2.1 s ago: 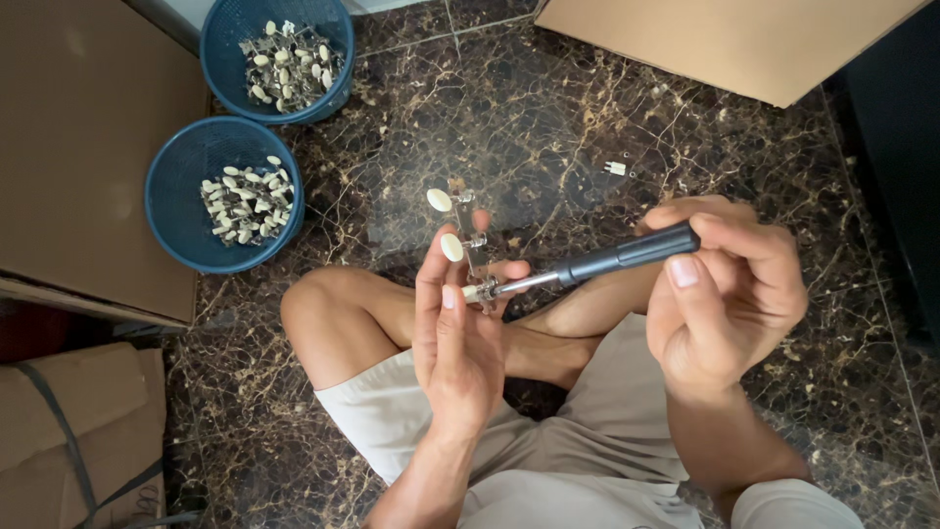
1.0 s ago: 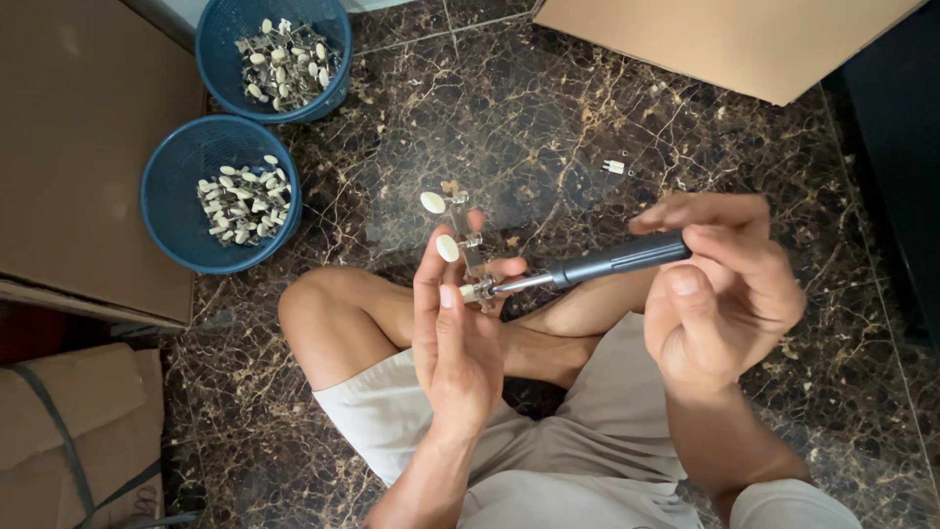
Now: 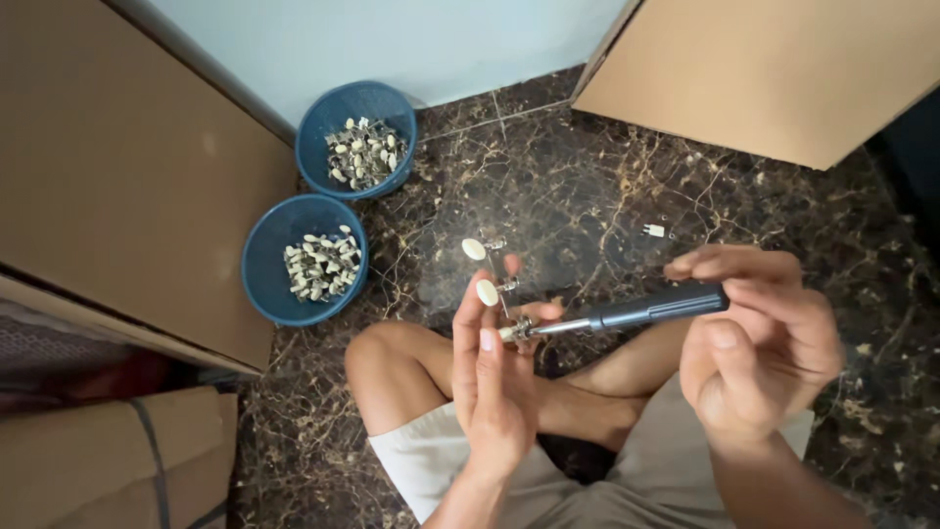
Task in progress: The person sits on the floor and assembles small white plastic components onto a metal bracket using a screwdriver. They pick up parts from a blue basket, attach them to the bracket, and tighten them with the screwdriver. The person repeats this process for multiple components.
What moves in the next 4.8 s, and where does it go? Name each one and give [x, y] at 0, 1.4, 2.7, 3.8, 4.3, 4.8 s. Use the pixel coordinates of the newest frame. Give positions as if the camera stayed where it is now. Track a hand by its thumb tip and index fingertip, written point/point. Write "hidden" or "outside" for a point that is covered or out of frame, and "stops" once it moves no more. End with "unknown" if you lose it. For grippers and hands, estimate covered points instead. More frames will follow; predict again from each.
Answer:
dark-handled screwdriver: [632, 313] [648, 324] [582, 283] [569, 284] stops
metal tuner bracket plate: [504, 294] [517, 297] [542, 286] [535, 294] [543, 291] [546, 286]
white-knob tuning peg: [476, 248] [493, 251] [518, 238] [506, 254] [520, 259] [523, 250]
white-knob tuning peg: [489, 292] [505, 295] [520, 283] [522, 298] [539, 302] [538, 291]
white-knob tuning peg: [508, 334] [521, 337] [524, 330] [538, 337] stops
small metal gear with screw: [526, 329] [535, 336] [539, 340] [550, 325] [563, 328] [581, 321]
left hand: [489, 336]/[483, 275] [502, 340]/[500, 280] [503, 327]/[521, 266] [526, 344]/[514, 278] [547, 347]/[530, 283] [547, 337]/[533, 281]
right hand: [721, 316]/[734, 289] [732, 331]/[757, 304] [599, 265]/[610, 263] [557, 345]/[566, 334] [568, 339]/[578, 342] [588, 330]/[596, 331]

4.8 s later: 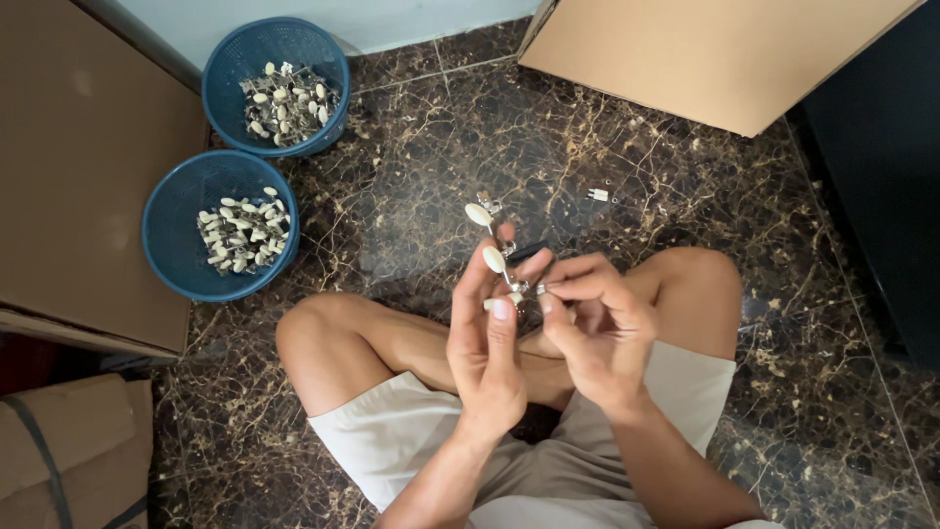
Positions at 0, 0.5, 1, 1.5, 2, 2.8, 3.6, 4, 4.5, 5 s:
metal tuner bracket plate: [504, 253] [489, 260] [475, 258] [475, 260] [511, 255] [506, 256] [481, 247] [470, 265] [488, 264] [521, 285]
white-knob tuning peg: [479, 215] [464, 218] [451, 220] [448, 220] [486, 211] [472, 222] [447, 210] [448, 225] [467, 225] [495, 234]
white-knob tuning peg: [495, 259] [475, 260] [462, 261] [459, 260] [490, 255] [494, 263] [464, 246] [450, 264] [466, 263] [492, 279]
white-knob tuning peg: [495, 304] [490, 300] [479, 300] [474, 301] [495, 297] [513, 295] [486, 279] [452, 302] [464, 300] [488, 325]
small metal gear with screw: [542, 289] [712, 206] [619, 184] stops
small white string post: hidden hidden hidden hidden hidden [530, 305] [519, 313] [631, 200] [596, 203] [597, 203]
left hand: [505, 307]/[490, 248] [475, 304]/[469, 251] [461, 304]/[456, 252] [457, 305]/[452, 252] [478, 293]/[495, 241] [506, 298]/[491, 243] [469, 283]/[465, 242] [435, 303]/[448, 267] [450, 304]/[465, 268] [473, 319]/[493, 263]
right hand: [544, 298]/[553, 299] [715, 189]/[728, 197] [620, 182]/[622, 189] [621, 184]/[615, 178] [559, 292]/[556, 275] [503, 301]/[517, 305] [513, 311]/[524, 306] [627, 207]/[628, 202] [607, 205]/[603, 213] [558, 282]/[551, 253]

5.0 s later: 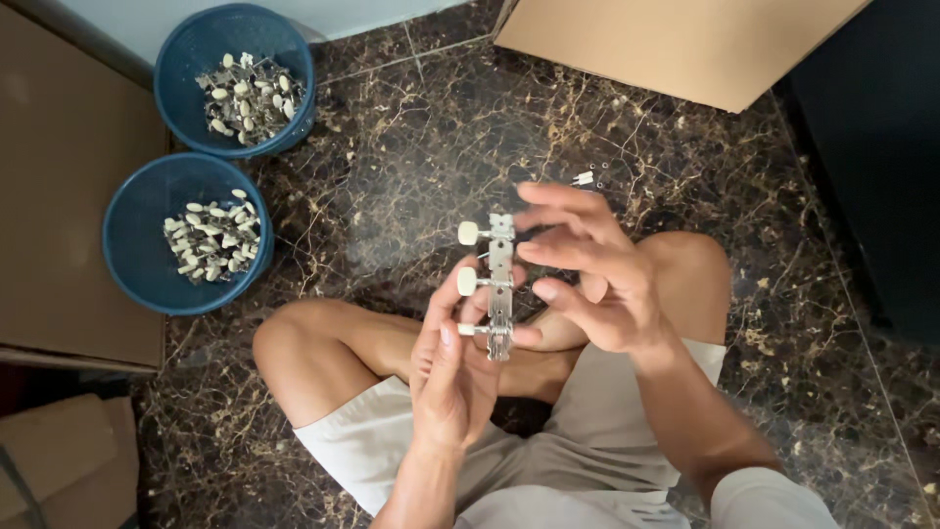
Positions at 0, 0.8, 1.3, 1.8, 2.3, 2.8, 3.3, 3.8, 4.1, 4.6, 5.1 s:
metal tuner bracket plate: [501, 285] [522, 301] [516, 300] [505, 315] [505, 312] [511, 313] [514, 313] [512, 313] [513, 310] [512, 309] [499, 291]
white-knob tuning peg: [472, 232] [485, 250] [504, 254] [489, 293] [487, 287] [492, 289] [494, 288] [490, 288] [491, 278] [494, 281] [499, 281]
white-knob tuning peg: [470, 281] [487, 288] [484, 297] [465, 330] [462, 328] hidden hidden hidden hidden hidden [464, 303]
white-knob tuning peg: [468, 329] [488, 333] [463, 340] hidden hidden hidden hidden hidden hidden hidden hidden
left hand: [452, 325]/[471, 262] [465, 337]/[490, 279] [491, 336]/[501, 277] [491, 308]/[492, 266] [488, 293]/[499, 273] [488, 291]/[502, 276] [483, 289]/[501, 277] [482, 287]/[500, 277] [478, 288]/[498, 269] [471, 279]/[499, 263] [478, 275]/[488, 255]
right hand: [539, 283]/[529, 253] [542, 294]/[519, 269] [537, 298]/[549, 266] [524, 313]/[527, 296] [520, 306]/[522, 303] [519, 302]/[527, 306] [524, 298]/[535, 301] [528, 303]/[530, 297] [540, 288]/[528, 277] [539, 275]/[527, 270] [511, 292]/[511, 277]

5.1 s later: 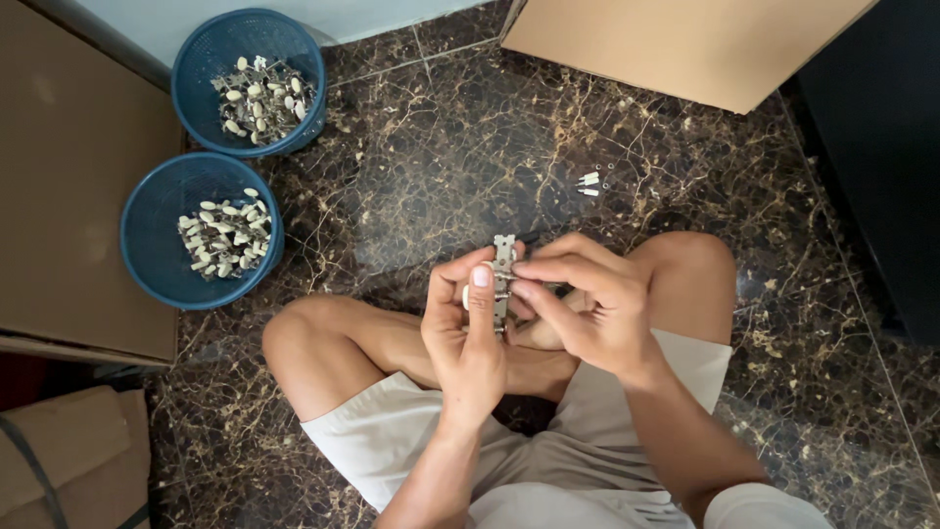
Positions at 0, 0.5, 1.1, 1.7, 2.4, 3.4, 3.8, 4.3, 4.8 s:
metal tuner bracket plate: [502, 285] [488, 284] [477, 287] [487, 273] [521, 276] [513, 270] [509, 258] [507, 227] [469, 257]
white-knob tuning peg: [502, 273] [504, 270] [544, 151] stops
white-knob tuning peg: [468, 297] [476, 287] [458, 286] [458, 275] [487, 275] [480, 283] [477, 268] [474, 251] [569, 150]
white-knob tuning peg: hidden hidden hidden [484, 311] [501, 320] hidden hidden [486, 276] [467, 302]
left hand: [482, 270]/[492, 251] [458, 267]/[480, 254] [479, 307]/[464, 252] [470, 297]/[459, 241] [476, 268]/[494, 242] [470, 255]/[509, 260] [452, 253]/[497, 270] [507, 272]/[491, 231] [485, 298]/[471, 275]
right hand: [514, 285]/[515, 271] [512, 274]/[508, 275] [552, 165]/[556, 166] [528, 236]/[528, 224] [522, 289]/[521, 274] [509, 279]/[515, 280] [507, 270]/[508, 275] [518, 240]/[514, 238] [578, 155]/[580, 152]

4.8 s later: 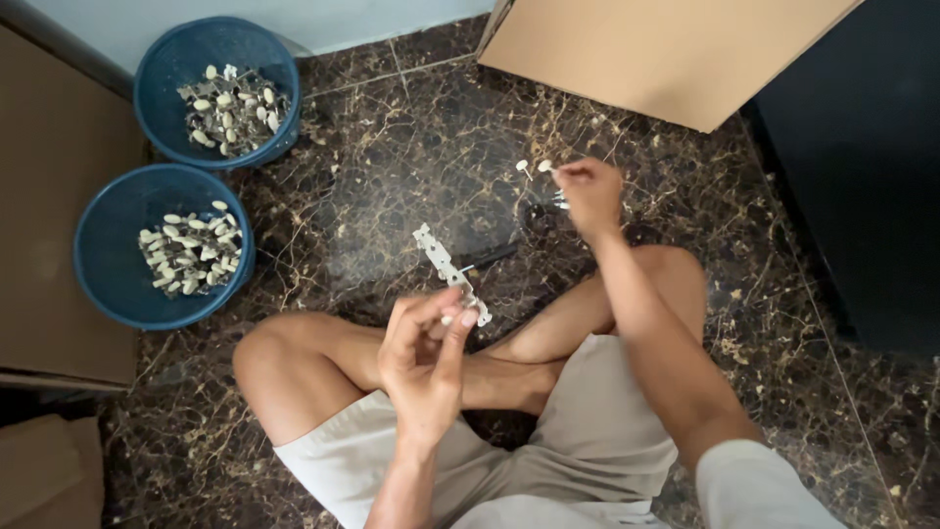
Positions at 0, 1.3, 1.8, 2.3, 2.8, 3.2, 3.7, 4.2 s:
metal tuner bracket plate: [451, 273] [530, 244] [517, 261] [524, 255] [479, 279] [461, 268] [469, 271] [461, 264]
white-knob tuning peg: [449, 319] [510, 298] [498, 330] [494, 336] [487, 272] [485, 276] [495, 257] [544, 148]
left hand: [468, 315]/[454, 291] [499, 277]/[501, 271] [485, 336]/[491, 331] [450, 302]/[485, 339] [461, 270]/[495, 287] [464, 268]/[487, 291] [480, 270]/[485, 289] [454, 274]/[456, 273]
right hand: [555, 171]/[556, 167] [517, 248]/[530, 270] [507, 270]/[523, 314] [517, 253]/[528, 303] [476, 287]/[490, 278] [502, 279]/[494, 263] [522, 261]/[518, 265] [552, 157]/[555, 157]

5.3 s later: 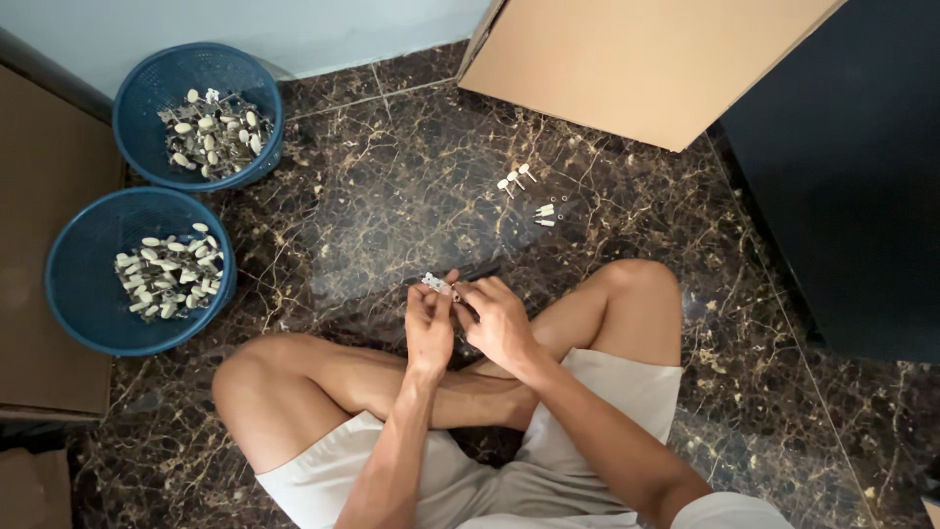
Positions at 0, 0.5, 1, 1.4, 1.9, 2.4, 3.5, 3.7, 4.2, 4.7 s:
dark-handled screwdriver: [476, 278] [476, 278] [476, 278] [476, 278] [476, 278] [476, 278] [360, 362] [348, 378] [380, 399] hidden
metal tuner bracket plate: [442, 288] [547, 174] [553, 165] [656, 186] [578, 181] stops
three-peg guitar tuner assembly: hidden hidden hidden hidden hidden hidden [154, 265] [155, 269] [270, 270] [436, 337]
left hand: [446, 288]/[438, 290] [456, 285]/[458, 274] [460, 286]/[464, 278] [518, 270]/[524, 257] [281, 141]/[277, 146] [174, 260]/[149, 276] [140, 266]/[125, 253] [132, 268]/[128, 254] [223, 272]/[222, 253] [414, 317]/[432, 290]
right hand: [453, 306]/[452, 292] [549, 183]/[553, 180] [556, 175]/[562, 169] [665, 196]/[678, 182] [601, 266]/[601, 263] [516, 274]/[512, 274] [491, 297]/[483, 279] [485, 300]/[475, 281] [493, 284]/[490, 276] [554, 314]/[550, 292]

